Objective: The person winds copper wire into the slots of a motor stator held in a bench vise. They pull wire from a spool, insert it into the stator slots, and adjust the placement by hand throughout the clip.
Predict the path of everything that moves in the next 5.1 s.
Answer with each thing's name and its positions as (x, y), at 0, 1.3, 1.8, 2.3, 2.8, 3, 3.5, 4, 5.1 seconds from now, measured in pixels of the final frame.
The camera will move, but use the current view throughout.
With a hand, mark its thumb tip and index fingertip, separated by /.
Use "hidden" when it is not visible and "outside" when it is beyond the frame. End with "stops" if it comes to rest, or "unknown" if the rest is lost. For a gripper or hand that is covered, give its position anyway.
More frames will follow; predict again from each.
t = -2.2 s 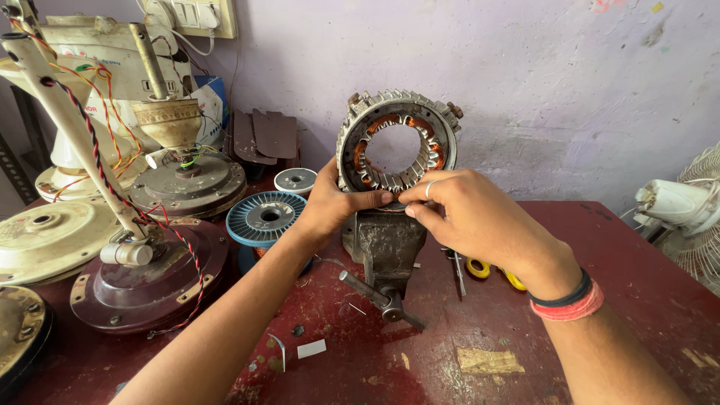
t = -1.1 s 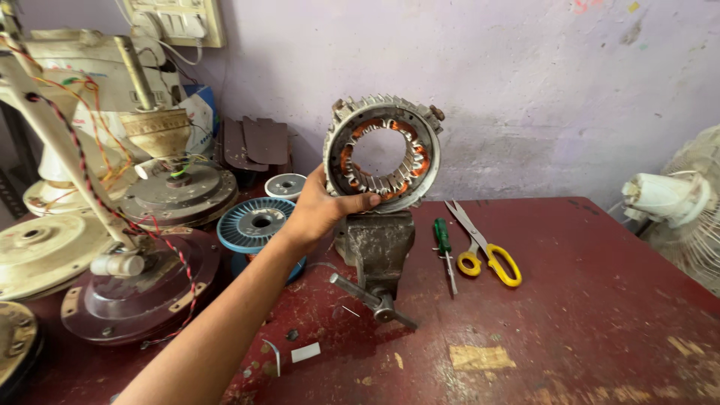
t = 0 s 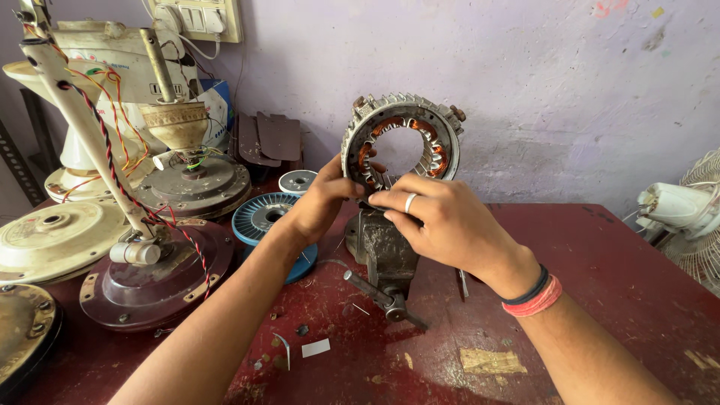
loose strand of copper wire: (380, 200) (403, 210) (398, 212) (396, 220) (398, 223) (400, 227) hidden hidden hidden
left hand: (365, 186)/(378, 156) (334, 137)/(377, 165) (374, 194)/(379, 155) (390, 194)/(375, 157) (393, 200)/(379, 161) (392, 199)/(380, 165) (391, 199)/(379, 165) (386, 190)/(375, 149) (391, 196)/(377, 157)
right hand: (388, 215)/(374, 199) (417, 216)/(412, 211) (414, 219)/(410, 215) (411, 227)/(407, 223) (412, 231)/(409, 228) (413, 237)/(420, 240) (426, 233)/(412, 208) (431, 160)/(477, 114) (405, 187)/(410, 155)

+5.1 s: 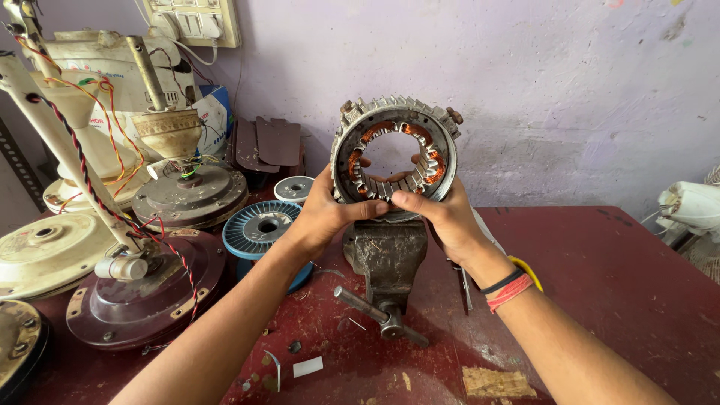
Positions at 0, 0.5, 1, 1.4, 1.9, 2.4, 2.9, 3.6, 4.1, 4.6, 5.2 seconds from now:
loose strand of copper wire: hidden hidden hidden hidden (380, 284) hidden hidden hidden hidden hidden (376, 314)
left hand: (384, 207)/(369, 165) (382, 204)/(365, 157) (381, 204)/(363, 165) (381, 205)/(366, 171) (380, 206)/(369, 171) (381, 205)/(367, 165) (383, 204)/(369, 171) (384, 208)/(367, 170) (373, 188)/(351, 142) (344, 193)/(368, 167) (356, 262)/(403, 233)
right hand: (399, 198)/(405, 162) (398, 208)/(404, 168) (409, 205)/(406, 170) (443, 192)/(441, 181) (390, 297)/(389, 291) (392, 233)/(397, 226) (410, 195)/(415, 169) (397, 210)/(403, 181) (428, 216)/(426, 194) (393, 312)/(348, 252) (398, 322)/(375, 324)

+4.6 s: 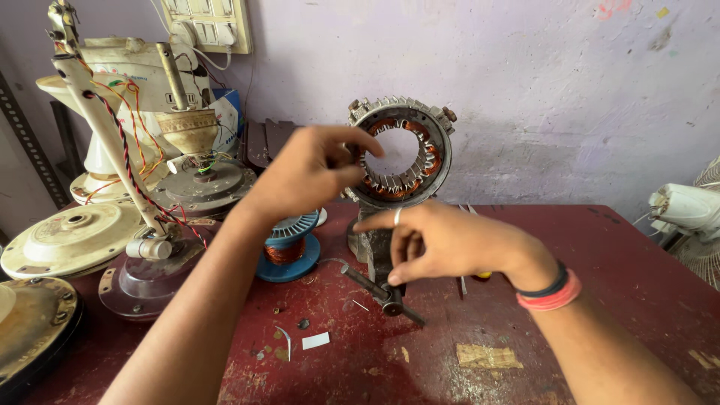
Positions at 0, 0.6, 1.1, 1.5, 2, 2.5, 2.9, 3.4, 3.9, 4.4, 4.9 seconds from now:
large blue spool of copper wire: (285, 242) (285, 242) (285, 242) (285, 242) (285, 242) (285, 242) (285, 242) (285, 242) (289, 241) (246, 124) (224, 122)
loose strand of copper wire: hidden (379, 282) (388, 221) (400, 202) (396, 192) (374, 216) (373, 215) (342, 228) (349, 235) (411, 227) (445, 231)
left hand: (353, 178)/(374, 156) (362, 241)/(404, 217) (373, 230)/(395, 212) (380, 218)/(398, 214) (386, 193)/(379, 200) (386, 190)/(381, 186) (384, 191)/(382, 186) (314, 213)/(312, 196) (297, 242)/(304, 204) (218, 101)/(227, 98) (184, 91)/(195, 82)
right hand: (394, 281)/(355, 231) (398, 288)/(378, 291) (400, 215)/(394, 205) (413, 191)/(410, 188) (408, 193)/(395, 168) (357, 254)/(364, 246) (354, 244)/(381, 253) (359, 242)/(358, 210) (356, 237)/(360, 239) (422, 223)/(427, 227) (444, 228)/(448, 228)

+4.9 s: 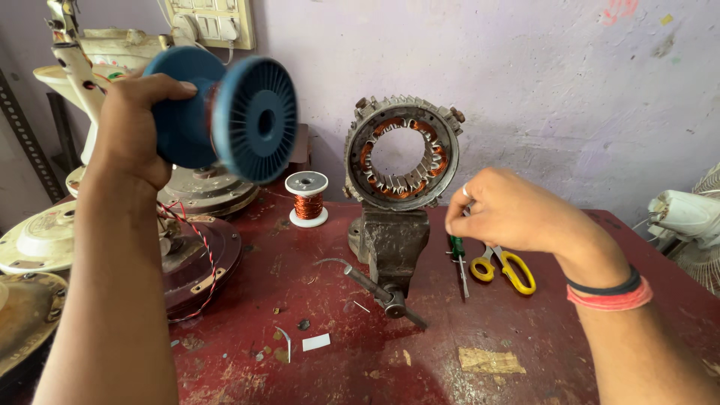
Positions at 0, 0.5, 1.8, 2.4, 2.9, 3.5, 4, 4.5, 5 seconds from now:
large blue spool of copper wire: (225, 115) (272, 57) (285, 193) (278, 239) (271, 235) stops
loose strand of copper wire: (447, 231) hidden (399, 248) (443, 309) (461, 195) (435, 205) (384, 291) (372, 321) (397, 354)
left hand: (183, 82)/(194, 74) (236, 63)/(188, 15) (281, 172)/(291, 134) (292, 245)/(304, 201) (346, 205)/(315, 126) (410, 227)/(341, 101) (392, 203)/(346, 112) (389, 192)/(347, 131) (387, 187)/(356, 138)
right hand: (446, 228)/(450, 228) (423, 188)/(422, 147) (546, 327)/(549, 335) (526, 353)/(530, 356) (472, 195)/(466, 195) (442, 197)/(439, 195) (421, 195)/(414, 186) (408, 195)/(404, 178) (408, 203)/(409, 190)

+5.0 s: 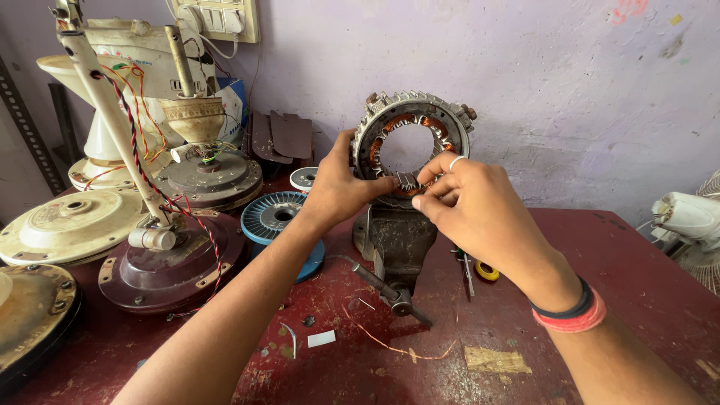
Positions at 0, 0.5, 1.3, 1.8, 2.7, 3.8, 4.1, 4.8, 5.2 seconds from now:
loose strand of copper wire: (405, 352) (381, 332) (388, 333) (387, 324) (396, 319) (377, 306) (376, 311) (373, 340) (399, 359)
left hand: (396, 184)/(365, 134) (386, 179)/(368, 126) (395, 196)/(385, 142) (395, 196)/(389, 152) (397, 199)/(387, 150) (396, 196)/(387, 155) (395, 194)/(388, 159) (398, 194)/(379, 141) (399, 197)/(384, 141)
right hand: (418, 200)/(419, 187) (420, 188)/(414, 173) (419, 190)/(411, 168) (416, 209)/(415, 182) (435, 209)/(439, 205) (433, 215)/(427, 210) (437, 219)/(432, 220) (438, 232)/(435, 232) (482, 135)/(511, 128)

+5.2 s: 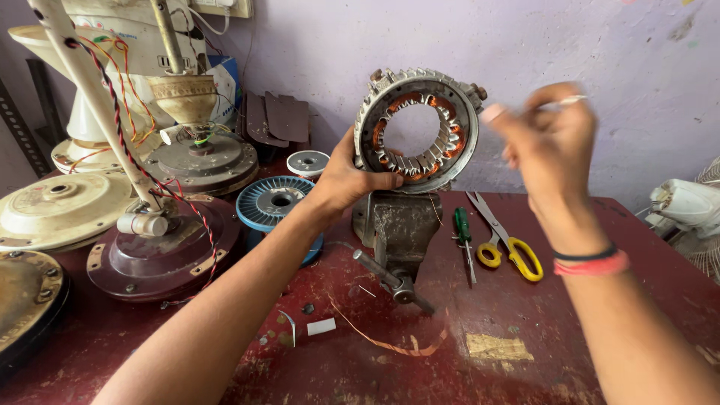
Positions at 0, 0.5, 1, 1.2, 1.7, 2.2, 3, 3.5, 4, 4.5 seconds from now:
left hand: (401, 182)/(385, 124) (406, 180)/(386, 134) (407, 183)/(388, 131) (406, 182)/(387, 132) (407, 183)/(387, 128) (405, 184)/(384, 127) (404, 182)/(384, 127) (405, 179)/(384, 131) (407, 179)/(387, 131) (405, 187)/(394, 137)
right hand: (490, 116)/(520, 109) (431, 163)/(444, 116) (419, 180)/(430, 131) (434, 169)/(441, 117) (455, 144)/(475, 101) (451, 140)/(479, 96) (419, 176)/(431, 130) (417, 179)/(428, 133) (417, 179)/(423, 149) (460, 202)/(457, 202)

